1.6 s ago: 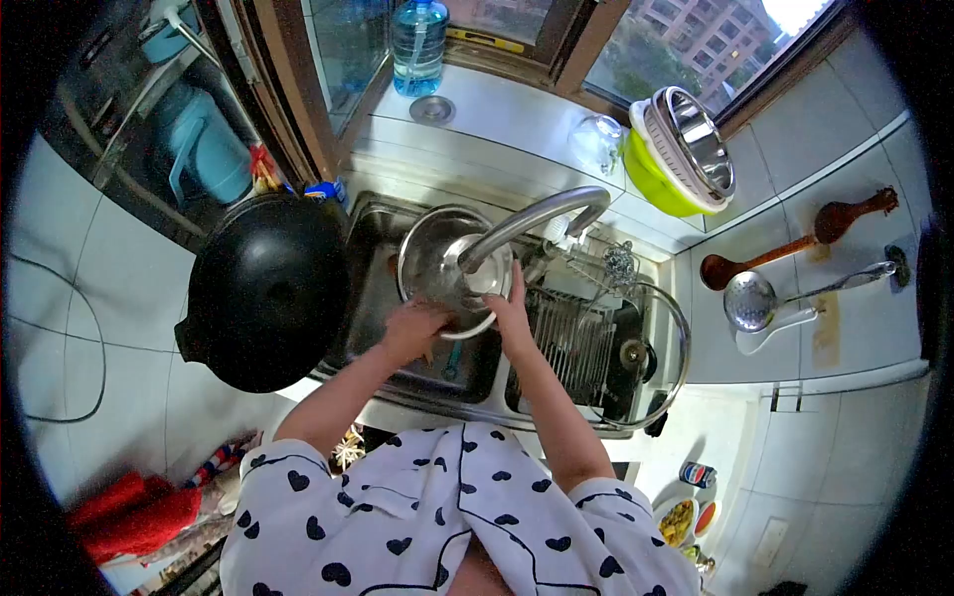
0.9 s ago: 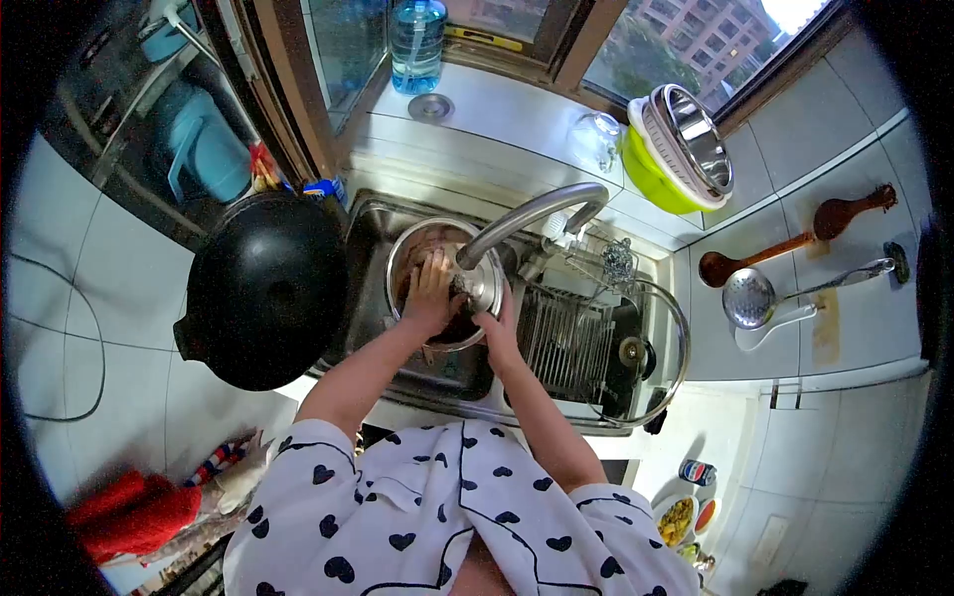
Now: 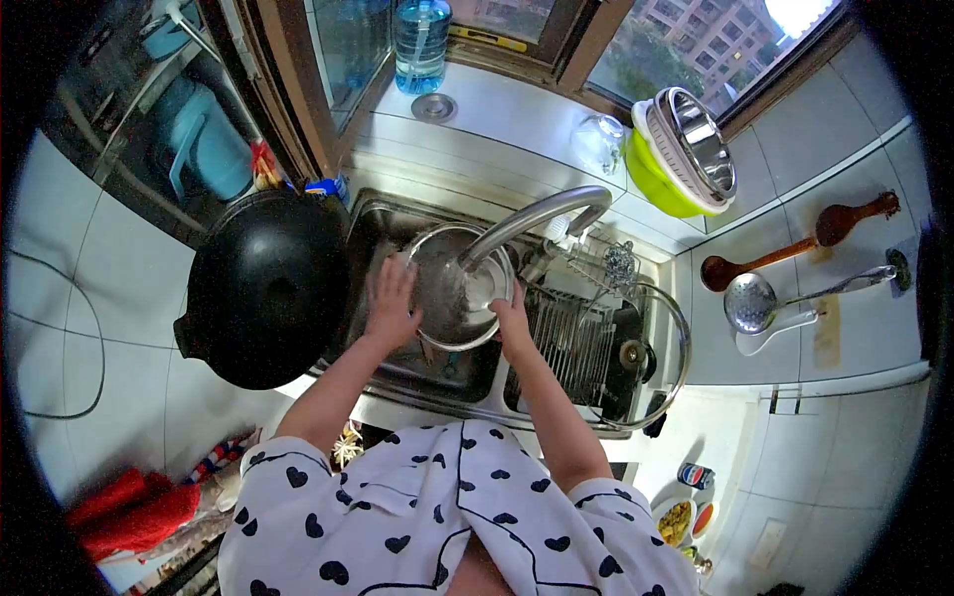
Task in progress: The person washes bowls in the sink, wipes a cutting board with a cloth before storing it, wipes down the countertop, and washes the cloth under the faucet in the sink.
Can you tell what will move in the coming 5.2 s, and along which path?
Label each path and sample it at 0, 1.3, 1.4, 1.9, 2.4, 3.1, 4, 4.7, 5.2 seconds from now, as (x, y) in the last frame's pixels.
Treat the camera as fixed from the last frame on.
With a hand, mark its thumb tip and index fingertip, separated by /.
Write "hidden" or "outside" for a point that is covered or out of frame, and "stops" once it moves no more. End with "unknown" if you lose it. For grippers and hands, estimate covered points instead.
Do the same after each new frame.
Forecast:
steel bowl with cream exterior: (456, 286) (420, 278) (421, 271) (454, 299) (458, 272) (446, 297) (453, 289) (447, 301) (463, 278)
left hand: (419, 305)/(412, 265) (381, 310)/(367, 270) (387, 303)/(371, 265) (455, 271)/(449, 240) (477, 325)/(487, 295) (412, 274)/(413, 285) (452, 267)/(431, 241) (448, 243)/(446, 248) (434, 290)/(407, 259)
right hand: (496, 303)/(507, 281) (464, 284)/(475, 268) (457, 310)/(470, 277) (475, 276)/(477, 281) (518, 268)/(496, 263) (488, 285)/(495, 278) (470, 287)/(477, 284) (463, 293)/(466, 293) (528, 270)/(507, 261)

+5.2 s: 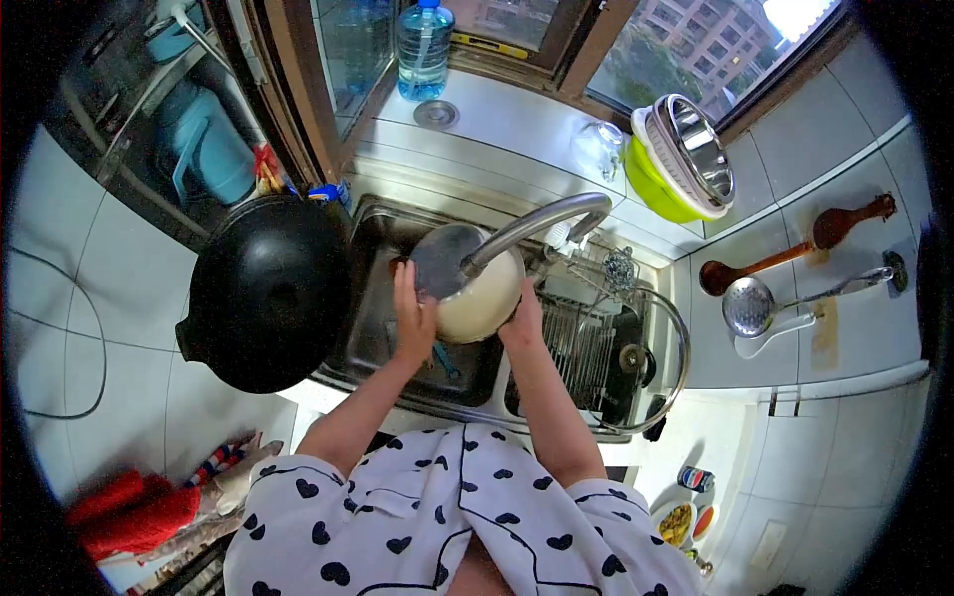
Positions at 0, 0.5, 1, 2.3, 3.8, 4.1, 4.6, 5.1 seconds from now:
steel bowl with cream exterior: (465, 283) (450, 304) (446, 318) (441, 307) (457, 309) (443, 304) (451, 287) (459, 298)
left hand: (436, 295)/(410, 264) (403, 273)/(411, 285) (421, 313)/(405, 321) (441, 252)/(441, 256) (415, 307)/(420, 316) (408, 323)/(396, 293) (400, 276)/(410, 285) (475, 263)/(478, 244)
right hand: (529, 276)/(508, 266) (505, 287)/(504, 284) (478, 270)/(466, 265) (453, 312)/(459, 281) (501, 302)/(503, 301) (481, 325)/(486, 319) (459, 326)/(469, 314) (482, 271)/(472, 273)

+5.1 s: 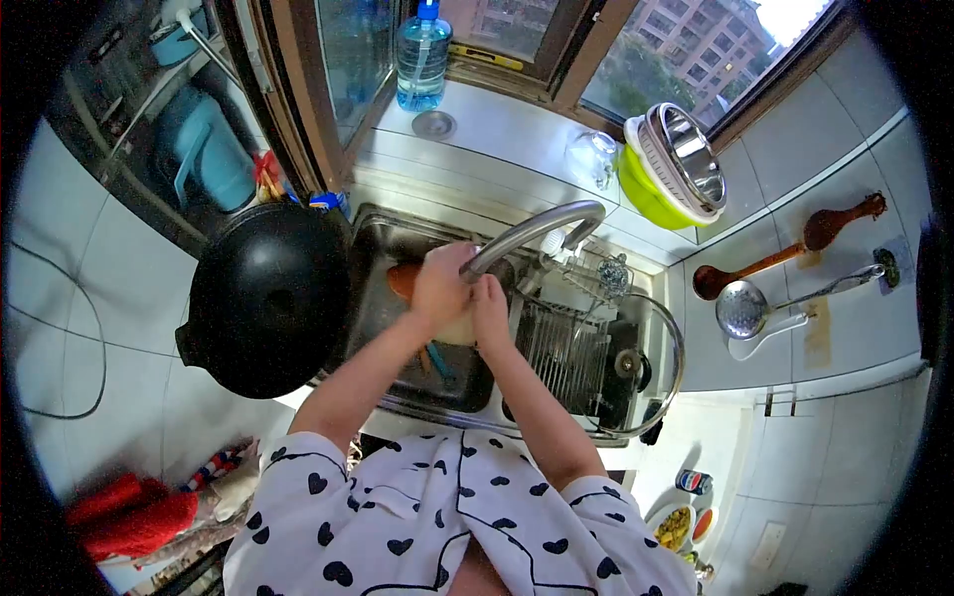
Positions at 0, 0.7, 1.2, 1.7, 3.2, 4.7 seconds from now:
steel bowl with cream exterior: (458, 304) (442, 330) (438, 315) (447, 322) (444, 319) (455, 308)
left hand: (473, 270)/(476, 251) (401, 282)/(414, 292) (449, 360)/(443, 345) (395, 294)/(402, 297) (416, 319)/(408, 289) (415, 316)/(417, 311)
right hand: (479, 278)/(470, 280) (502, 295)/(493, 301) (474, 323)/(459, 331) (481, 355)/(468, 353) (470, 333)/(492, 308) (467, 343)/(474, 321)

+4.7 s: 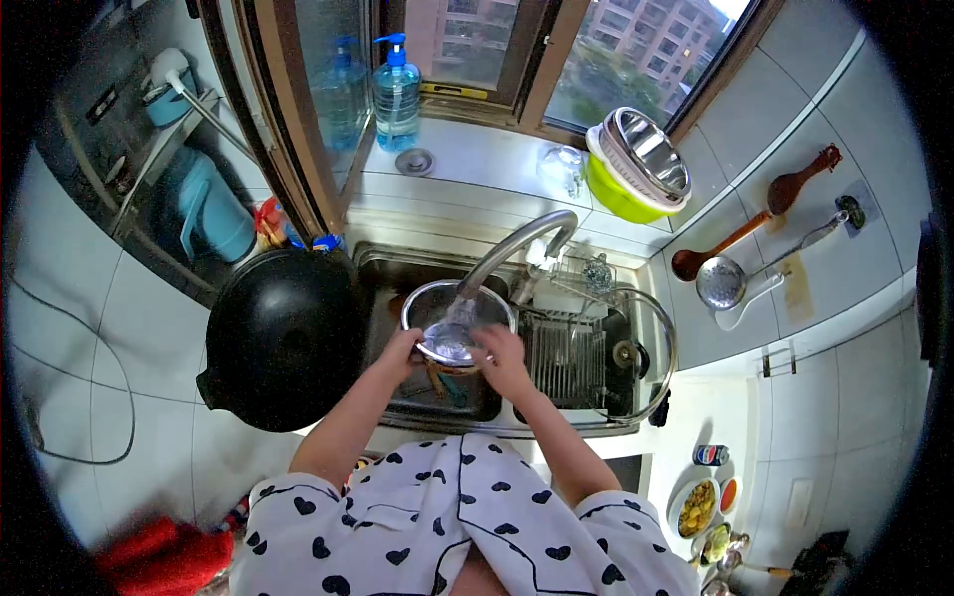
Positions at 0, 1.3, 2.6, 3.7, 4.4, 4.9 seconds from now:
steel bowl with cream exterior: (458, 323) (455, 318) (471, 314) (424, 335) (409, 341) (446, 342)
left hand: (423, 336)/(423, 332) (422, 338)/(427, 343) (445, 342)/(465, 341) (406, 361)/(435, 361) (407, 365)/(435, 364) (386, 370)/(391, 349)
right hand: (473, 353)/(476, 332) (496, 305)/(502, 297) (549, 308)/(536, 309) (529, 314)/(523, 312) (463, 357)/(462, 328) (550, 350)/(540, 324)

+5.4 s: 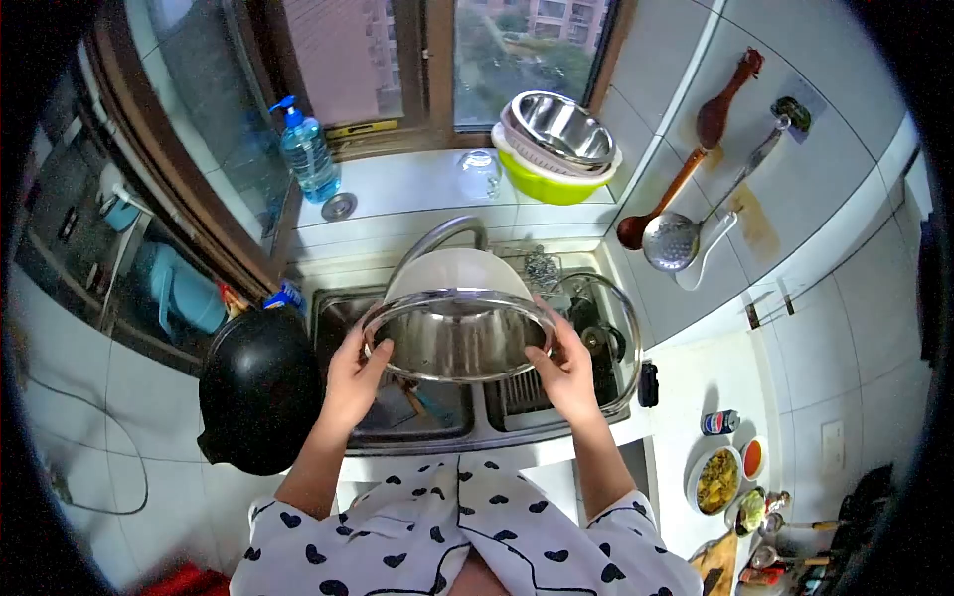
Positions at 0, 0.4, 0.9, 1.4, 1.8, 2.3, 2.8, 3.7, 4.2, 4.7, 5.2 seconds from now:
steel bowl with cream exterior: (458, 317) (541, 287) (588, 116) (572, 111) (572, 130) stops
left hand: (388, 344)/(381, 309) (478, 297)/(473, 260) (546, 86)/(544, 89) (537, 103)/(530, 104) (534, 134)/(518, 101) (534, 130)/(512, 110) (533, 315)/(533, 301) (556, 477)/(572, 457) outside outside (705, 571)/(705, 563)
right hand: (530, 354)/(538, 304) (591, 318)/(598, 288) (637, 143)/(632, 144) (615, 134)/(614, 137) (616, 157)/(616, 150) (606, 159)/(617, 157) (541, 295)/(537, 292) (633, 494)/(615, 468) outside outside (704, 583)/(705, 578)

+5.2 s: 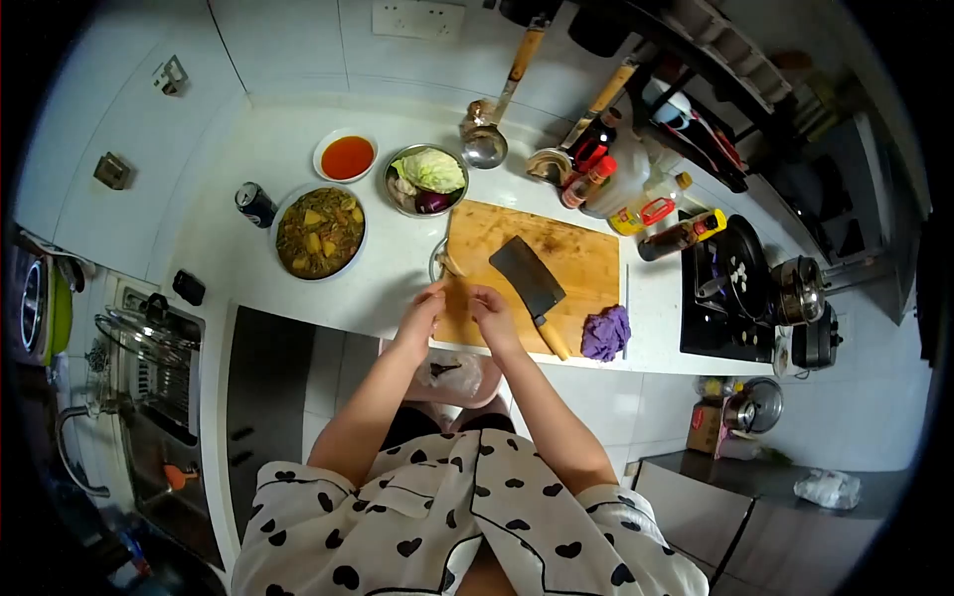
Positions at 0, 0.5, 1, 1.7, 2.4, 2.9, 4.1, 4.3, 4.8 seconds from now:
steel bowl of raw vegetables: (425, 180) (425, 180) (425, 180) (437, 161) stops
cleaver with wooden handle: (531, 285) (531, 285) (531, 285) (531, 285) (520, 278) (547, 270) (512, 246) (547, 272) (473, 273)
purple cloth: (605, 332) (605, 332) (605, 332) (605, 332) (605, 332) (595, 316) (583, 276) (513, 273) (548, 278)
left hand: (440, 297)/(442, 284) (436, 251)/(439, 244) (416, 209)/(400, 203) (464, 273)/(466, 256) (540, 312)/(542, 318) (567, 329)/(562, 321) (476, 316)/(495, 291) (480, 332)/(497, 312) (423, 326)/(441, 306)
right hand: (469, 301)/(468, 291) (445, 255)/(452, 246) (443, 220)/(443, 216) (503, 272)/(505, 257) (565, 330)/(568, 313) (604, 326)/(614, 305) (595, 296)/(620, 263) (529, 305)/(533, 267) (555, 286)/(563, 266)

